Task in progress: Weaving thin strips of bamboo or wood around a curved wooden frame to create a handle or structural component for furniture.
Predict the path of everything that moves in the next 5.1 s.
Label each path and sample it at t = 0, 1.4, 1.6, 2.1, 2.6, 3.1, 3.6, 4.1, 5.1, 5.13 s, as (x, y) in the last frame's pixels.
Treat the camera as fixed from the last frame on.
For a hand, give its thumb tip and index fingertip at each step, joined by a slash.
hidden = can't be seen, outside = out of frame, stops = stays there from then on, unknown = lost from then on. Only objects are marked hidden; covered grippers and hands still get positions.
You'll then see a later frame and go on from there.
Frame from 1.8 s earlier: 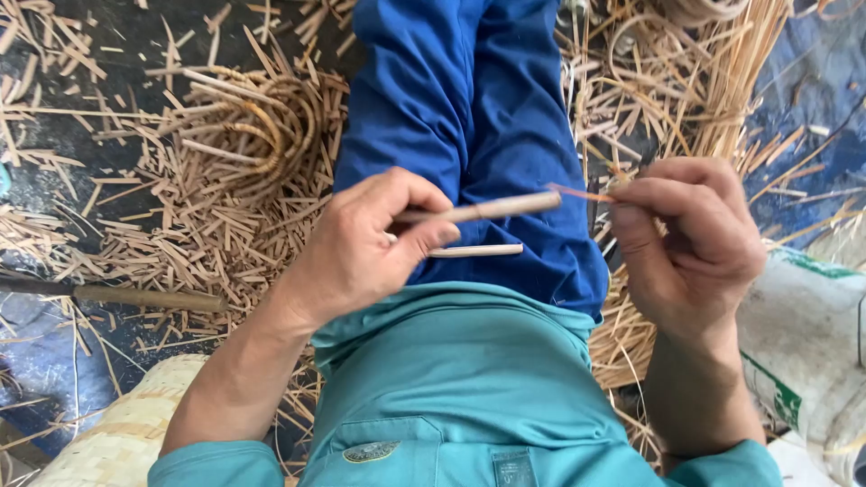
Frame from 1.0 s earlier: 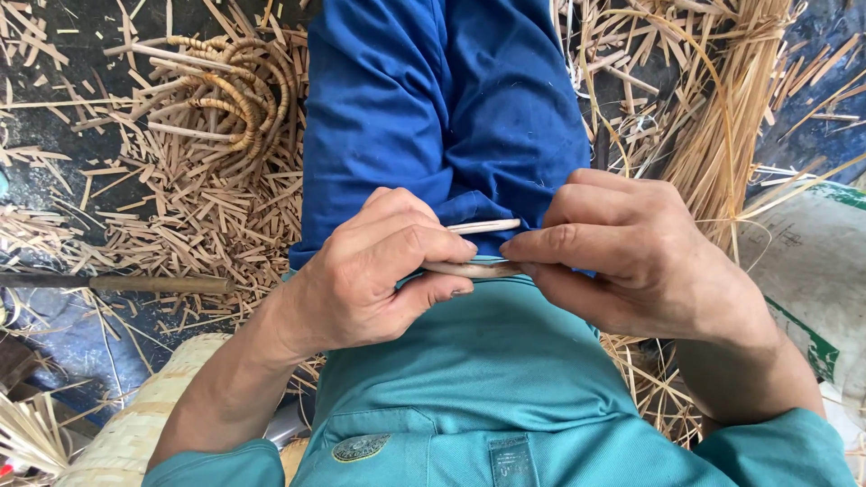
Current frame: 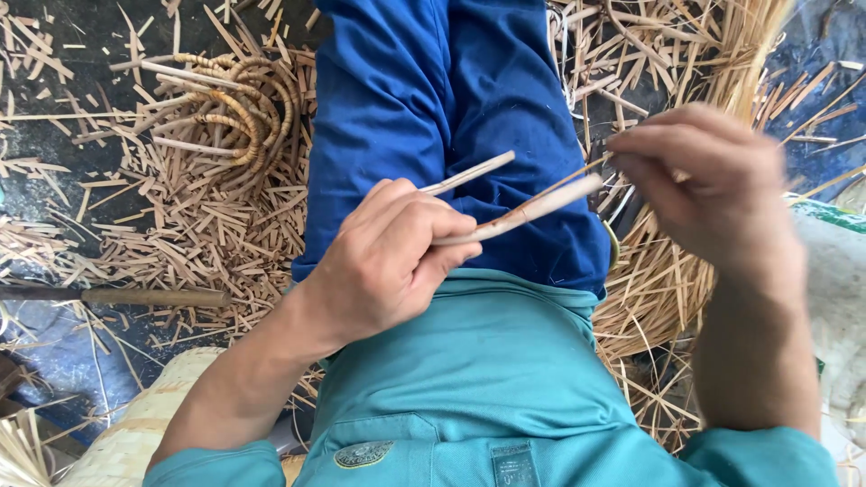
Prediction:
U-shaped wooden handle frame: (453, 235) (437, 204) (422, 200) (454, 210) (434, 191) (430, 188) (427, 197) (454, 201) (432, 177) (432, 179)
thin bamboo weaving strip: (562, 183) (456, 226) (486, 266) (540, 203) (593, 110) (537, 235) (481, 244) (525, 194) (434, 176) (434, 180)
left hand: (476, 248)/(458, 228) (439, 215)/(430, 202) (452, 235)/(444, 220) (457, 215)/(458, 200) (436, 195)/(424, 187) (424, 194)/(416, 189) (439, 209)/(439, 200) (456, 211)/(452, 202) (430, 179)/(424, 175) (431, 184)/(427, 179)
right hand: (617, 156)/(617, 141) (494, 264)/(456, 244) (470, 241)/(463, 234) (455, 178)/(471, 184) (677, 116)/(674, 118) (667, 96)/(687, 86) (454, 210)/(444, 200) (447, 165)/(460, 166) (446, 209)/(428, 204) (448, 209)/(434, 202)

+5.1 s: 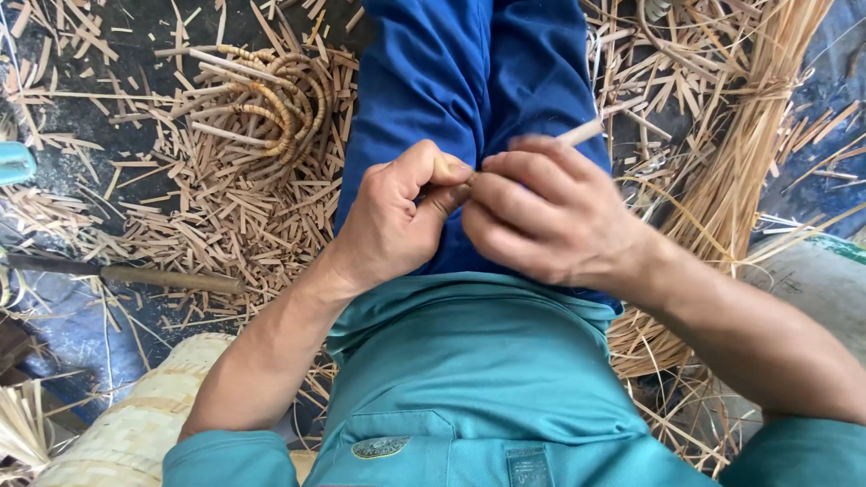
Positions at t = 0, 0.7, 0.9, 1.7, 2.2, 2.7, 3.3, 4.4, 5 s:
U-shaped wooden handle frame: (467, 183) (484, 201) (489, 198) (470, 181) (487, 205) (472, 182) (465, 168) (498, 193) (493, 167)
thin bamboo weaving strip: (471, 183) (540, 173) (567, 96) (476, 181) (471, 144) (537, 181) (556, 194) (546, 225) (540, 218)
left hand: (465, 188)/(463, 182) (486, 207)/(486, 187) (483, 200)/(490, 182) (463, 186)/(469, 181) (479, 217)/(474, 203) (458, 188)/(467, 167) (455, 170)/(460, 157) (492, 205)/(485, 192) (480, 172)/(489, 156)
right hand: (483, 210)/(473, 201) (474, 165)/(485, 159) (491, 154)/(501, 156) (485, 219)/(469, 212) (480, 159)/(481, 155) (555, 138)/(580, 96) (719, 154)/(683, 158) (487, 159)/(498, 156) (539, 221)/(569, 183)

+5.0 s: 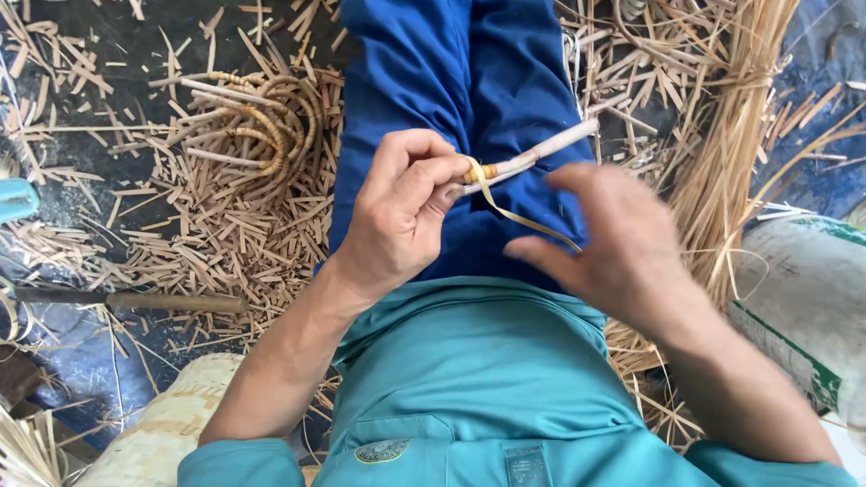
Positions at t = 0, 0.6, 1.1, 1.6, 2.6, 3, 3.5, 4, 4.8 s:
U-shaped wooden handle frame: (471, 174) (449, 160) (475, 181) (461, 204) (487, 194) (477, 170) (463, 165) (477, 195) (483, 210)
thin bamboo weaving strip: (521, 221) (549, 224) (478, 206) (474, 222) (510, 226) (454, 224) (555, 208) (611, 202) (600, 191)
left hand: (460, 181)/(466, 164) (437, 172)/(444, 159) (461, 191)/(475, 174) (478, 218)/(475, 205) (468, 193)/(482, 178) (453, 174)/(468, 155) (452, 183)/(450, 161) (465, 218)/(466, 199) (472, 233)/(474, 210)
right hand: (523, 224)/(547, 184) (626, 219)/(617, 213) (496, 233)/(476, 213) (483, 203)/(489, 191) (472, 166)/(478, 158) (476, 254)/(484, 217) (607, 222)/(605, 217) (490, 228)/(492, 214) (492, 230)/(495, 238)

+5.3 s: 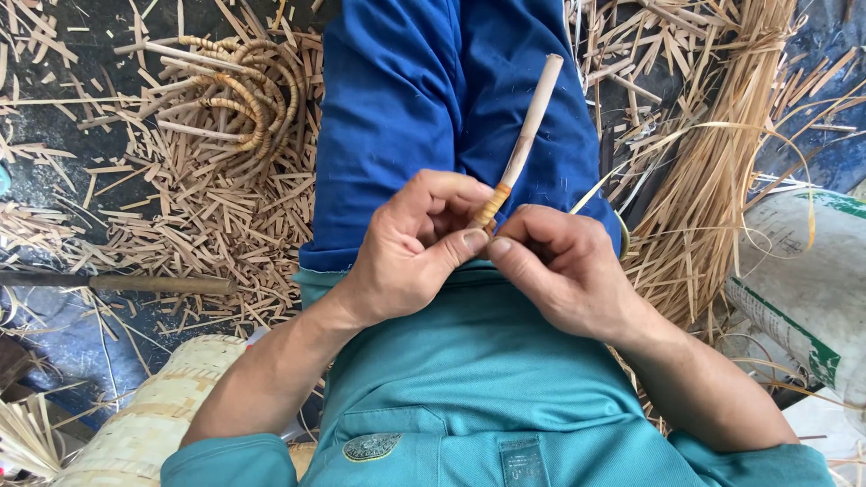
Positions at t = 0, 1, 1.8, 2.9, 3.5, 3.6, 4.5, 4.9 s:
U-shaped wooden handle frame: (487, 210) (526, 227) (548, 187) (467, 95) (449, 98) (442, 95) (429, 55) (456, 57)
thin bamboo weaving strip: (595, 189) (502, 255) (519, 234) (548, 158) (503, 251) (521, 214) (414, 236) (433, 200)
left hand: (480, 235)/(485, 202) (485, 262)/(493, 218) (501, 237)/(491, 213) (407, 151)/(412, 125) (404, 145)/(411, 123) (393, 141)/(402, 121) (360, 113)/(375, 97) (378, 114)/(391, 98)
right hand: (497, 247)/(504, 260) (512, 268)/(520, 268) (532, 251)/(534, 267) (607, 201)/(604, 202) (526, 342)/(532, 319) (568, 289)/(568, 281) (419, 287)/(413, 281) (439, 248)/(436, 245)

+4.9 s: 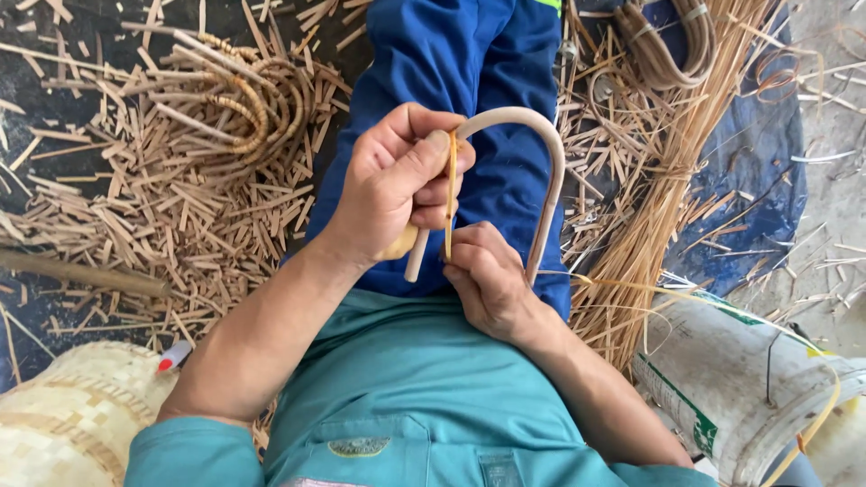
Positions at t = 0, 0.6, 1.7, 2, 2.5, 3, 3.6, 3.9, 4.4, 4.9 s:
U-shaped wooden handle frame: (511, 115) (504, 190) (518, 184) (520, 160) (508, 198) (535, 122) (512, 225) (507, 216) (499, 152) (482, 126)
thin bamboo weaving strip: (449, 223) (512, 252) (500, 262) (514, 239) (513, 271) (467, 235) (501, 207) (498, 190) (495, 216) (473, 225)
left hand: (436, 140)/(451, 131) (458, 191)/(474, 189) (473, 197)/(483, 187) (475, 194)/(478, 165) (475, 230)/(466, 206) (461, 151)/(473, 135) (479, 235)/(484, 221) (477, 233)/(477, 222) (456, 176)/(462, 162) (426, 153)/(428, 139)
right hand: (443, 266)/(447, 261) (532, 280)/(525, 273) (514, 329)/(519, 306) (538, 275)/(526, 269) (549, 304)/(539, 300) (465, 280)/(459, 273) (510, 204)/(500, 198) (520, 184)/(515, 170) (513, 256)/(503, 247) (490, 268)/(491, 257)

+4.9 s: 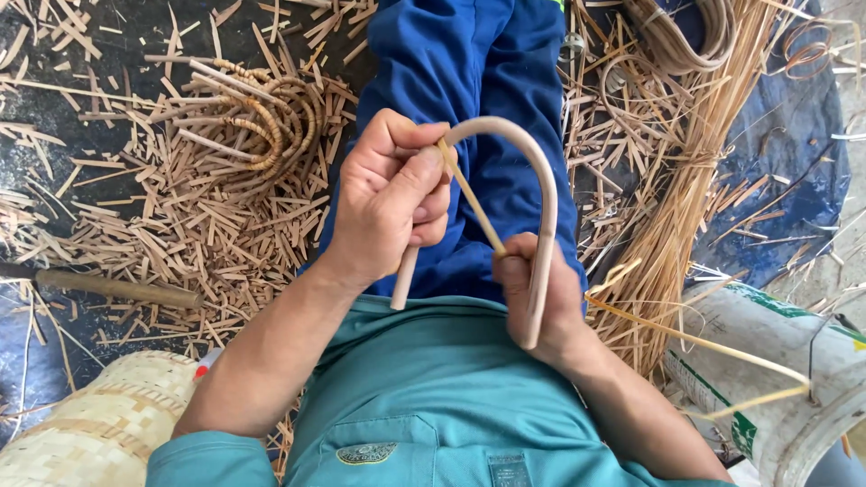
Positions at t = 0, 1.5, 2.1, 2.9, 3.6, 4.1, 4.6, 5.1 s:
U-shaped wooden handle frame: (487, 124) (527, 240) (494, 163) (506, 193) (505, 212) (513, 162) (502, 174) (523, 226)
thin bamboo weaving strip: (484, 223) (520, 282) (482, 232) (509, 218) (495, 228) (519, 231) (513, 227) (521, 185)
left hand: (432, 154)/(433, 140) (485, 273)/(495, 241) (453, 187)/(455, 168) (467, 203)/(477, 191) (482, 220)/(487, 207) (471, 188)/(478, 171) (457, 187)/(469, 175) (499, 233)/(501, 228)
right hand: (503, 266)/(504, 255) (536, 307)/(541, 297) (504, 269)/(500, 269) (520, 244)/(509, 244) (527, 267)/(513, 252) (539, 270)/(523, 265) (539, 253)/(522, 252) (538, 149)/(550, 143)

